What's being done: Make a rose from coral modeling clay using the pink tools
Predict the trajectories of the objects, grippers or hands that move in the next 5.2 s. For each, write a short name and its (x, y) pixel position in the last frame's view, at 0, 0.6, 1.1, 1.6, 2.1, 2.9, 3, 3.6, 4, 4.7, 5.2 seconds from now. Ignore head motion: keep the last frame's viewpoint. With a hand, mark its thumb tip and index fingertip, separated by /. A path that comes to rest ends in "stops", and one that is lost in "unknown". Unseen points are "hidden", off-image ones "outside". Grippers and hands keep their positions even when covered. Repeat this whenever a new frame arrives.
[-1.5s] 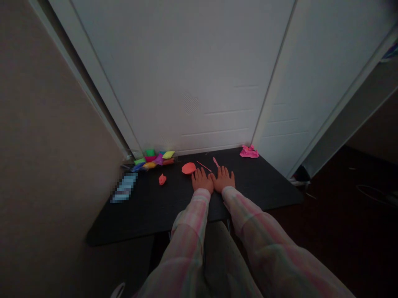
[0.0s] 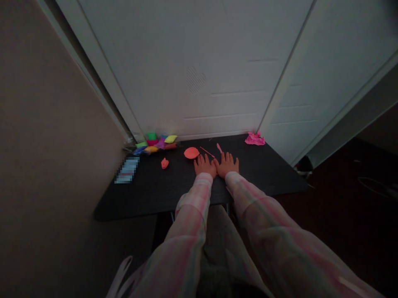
right hand: (215, 159)/(223, 153) (218, 170)/(226, 162) unknown

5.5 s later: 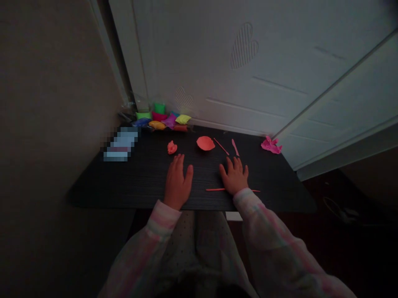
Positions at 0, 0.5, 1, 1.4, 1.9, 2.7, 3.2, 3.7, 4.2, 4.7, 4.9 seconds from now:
thin coral clay rope: (233, 190) (234, 189) (231, 185) (231, 189) (234, 189) (226, 172) (211, 164) (209, 163) (199, 160) (200, 159) (198, 162)
pink plastic clay knife: (235, 147) (235, 147) (235, 147) (235, 147) (235, 147) (235, 147) (237, 147) (228, 172) (230, 174) (230, 174) (242, 172)
right hand: (220, 166)/(227, 158) (220, 166)/(227, 159) (232, 166)/(239, 160) (231, 167)/(238, 161) (266, 165)/(261, 162) (241, 150)/(241, 150) (241, 150)/(241, 152) (241, 181)/(237, 179) (242, 183)/(237, 179) (238, 182)/(235, 181) (247, 183)/(243, 177)

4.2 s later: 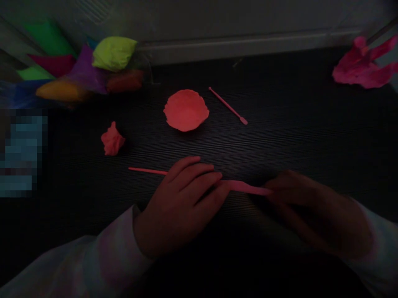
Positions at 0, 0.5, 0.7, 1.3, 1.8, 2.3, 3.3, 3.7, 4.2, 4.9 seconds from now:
thin coral clay rope: (163, 173) (164, 174) (165, 175) (194, 179) (194, 178) (193, 178) (195, 179) (192, 181) (191, 188) (189, 204)
pink plastic clay knife: (246, 188) (247, 185) (280, 176) (273, 171) (262, 173) (260, 174) (260, 171) (281, 174) (317, 189) (297, 187)
small coral clay lump: (112, 139) (112, 139) (112, 139) (112, 139) (112, 139) (112, 139) (112, 139) (112, 139) (112, 139) (105, 145)
left hand: (215, 197)/(232, 191) (222, 195)/(237, 174) (222, 196)/(226, 179) (255, 175)/(249, 172) (256, 173)/(251, 169) (257, 174)/(250, 171) (257, 172)/(250, 170) (259, 175)/(252, 168) (271, 167)/(265, 167) (106, 145)/(114, 143)
right hand: (277, 206)/(266, 205) (266, 201)/(260, 195) (291, 202)/(281, 184) (276, 199)/(270, 172) (266, 200)/(262, 173) (265, 199)/(259, 173) (267, 200)/(261, 174) (282, 203)/(276, 178) (313, 215)/(305, 187) (298, 207)/(298, 179)

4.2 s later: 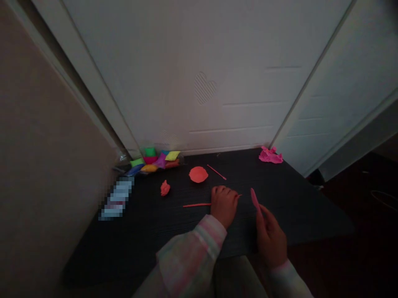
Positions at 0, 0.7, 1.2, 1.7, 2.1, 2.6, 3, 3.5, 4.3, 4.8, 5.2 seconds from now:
thin coral clay rope: (205, 204) (205, 207) (205, 207) (205, 207) (205, 209) (204, 214) (205, 214) (206, 210) stops
pink plastic clay knife: (256, 202) (253, 205) (252, 203) (245, 203) (236, 207) (187, 223) (187, 223) (187, 222) (234, 197) stops
left hand: (238, 196)/(238, 198) (165, 190)/(166, 190) (170, 194)/(168, 193) (189, 212)/(188, 204) (185, 213)/(187, 212) (184, 224)/(186, 221) (184, 224)/(187, 223) (183, 224)/(186, 223) (164, 199)/(165, 197) (172, 193)/(169, 192) (171, 189)/(170, 193)
right hand: (259, 215)/(257, 206) (254, 213)/(257, 205) (253, 213)/(256, 205) (252, 213)/(252, 204) (240, 219)/(238, 207) (197, 243)/(189, 223) (196, 243)/(188, 224) (194, 241)/(188, 223) (236, 208)/(234, 201) (240, 206)/(238, 201) (240, 207)/(237, 201)

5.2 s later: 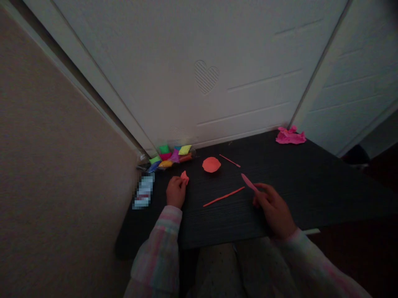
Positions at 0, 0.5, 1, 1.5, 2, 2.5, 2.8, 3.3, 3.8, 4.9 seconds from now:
pink plastic clay knife: (250, 184) (250, 185) (250, 184) (249, 184) (249, 185) (248, 185) (247, 186) (247, 186) (247, 185) (223, 203)
small coral clay lump: (185, 177) (186, 180) (188, 184) (177, 184) (168, 188) (180, 179) (179, 182) (173, 184) (174, 186) (189, 180)
left hand: (187, 180)/(187, 184) (189, 181)/(187, 175) (187, 178)/(187, 187) (176, 174)/(174, 178) (157, 175)/(166, 185) (182, 178)/(181, 173) (182, 181)/(179, 175) (168, 175)/(173, 179) (172, 175)/(172, 175) (188, 182)/(191, 174)
right hand: (256, 192)/(253, 186) (255, 192)/(253, 187) (255, 192)/(253, 187) (255, 192)/(253, 188) (255, 193)/(253, 188) (255, 193)/(252, 188) (254, 193)/(252, 189) (254, 193)/(251, 189) (254, 193)/(252, 189) (238, 209)/(229, 205)

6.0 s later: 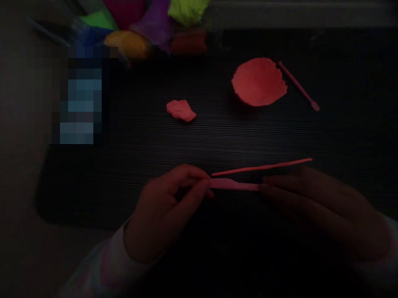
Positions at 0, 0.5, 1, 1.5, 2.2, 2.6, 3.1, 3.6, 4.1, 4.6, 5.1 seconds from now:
pink plastic clay knife: (236, 185) (238, 185) (224, 177) (224, 177) (243, 185) (240, 182) (235, 168) (236, 169) (235, 169) (238, 169) (245, 166)
left hand: (208, 186)/(212, 183) (205, 186)/(209, 180) (193, 173)/(191, 178) (189, 174)/(192, 178) (203, 196)/(226, 191) (204, 191)/(223, 182) (193, 180)/(210, 167) (203, 184)/(221, 169) (205, 184)/(220, 170) (200, 177)/(211, 161) (208, 183)/(223, 162)
right hand: (281, 207)/(260, 198) (281, 200)/(275, 195) (332, 177)/(334, 193) (341, 187)/(350, 204) (276, 197)/(263, 193) (278, 196)/(257, 191) (272, 188)/(253, 177) (270, 188)/(248, 178) (267, 187)/(245, 175) (270, 184)/(249, 171) (281, 184)/(258, 171)

